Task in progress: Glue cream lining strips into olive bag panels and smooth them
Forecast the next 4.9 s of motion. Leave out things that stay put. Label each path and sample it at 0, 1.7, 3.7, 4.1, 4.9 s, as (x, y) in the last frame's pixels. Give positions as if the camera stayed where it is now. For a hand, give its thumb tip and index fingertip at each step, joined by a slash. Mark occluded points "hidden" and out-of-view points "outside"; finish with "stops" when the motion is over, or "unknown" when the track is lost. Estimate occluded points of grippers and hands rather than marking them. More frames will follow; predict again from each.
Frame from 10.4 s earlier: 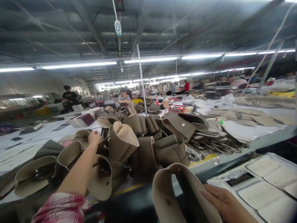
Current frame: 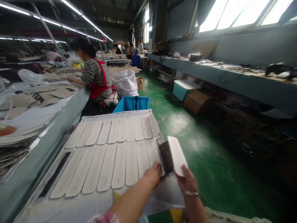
cream lining strip: (177, 156) outside outside outside outside

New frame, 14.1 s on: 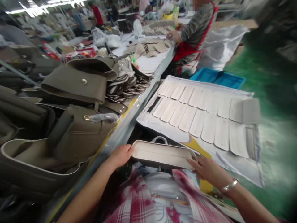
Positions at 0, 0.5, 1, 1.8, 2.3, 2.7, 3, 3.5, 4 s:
left hand: (132, 146)/(129, 155) (132, 149)/(129, 157) (133, 146)/(130, 156) (133, 147)/(129, 156) (137, 148)/(129, 154) (138, 149)/(130, 155) (137, 149)/(129, 155) (143, 151)/(140, 150) (181, 168)/(186, 160)
right hand: (190, 160)/(191, 167) (198, 168)/(193, 166) unknown

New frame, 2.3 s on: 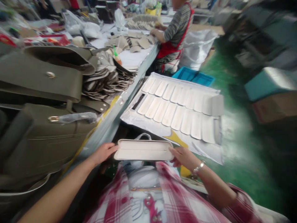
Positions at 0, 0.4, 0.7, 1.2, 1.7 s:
left hand: (121, 147)/(113, 154) (122, 148)/(115, 155) (122, 148)/(114, 154) (127, 149)/(125, 149) (163, 161)/(168, 153)

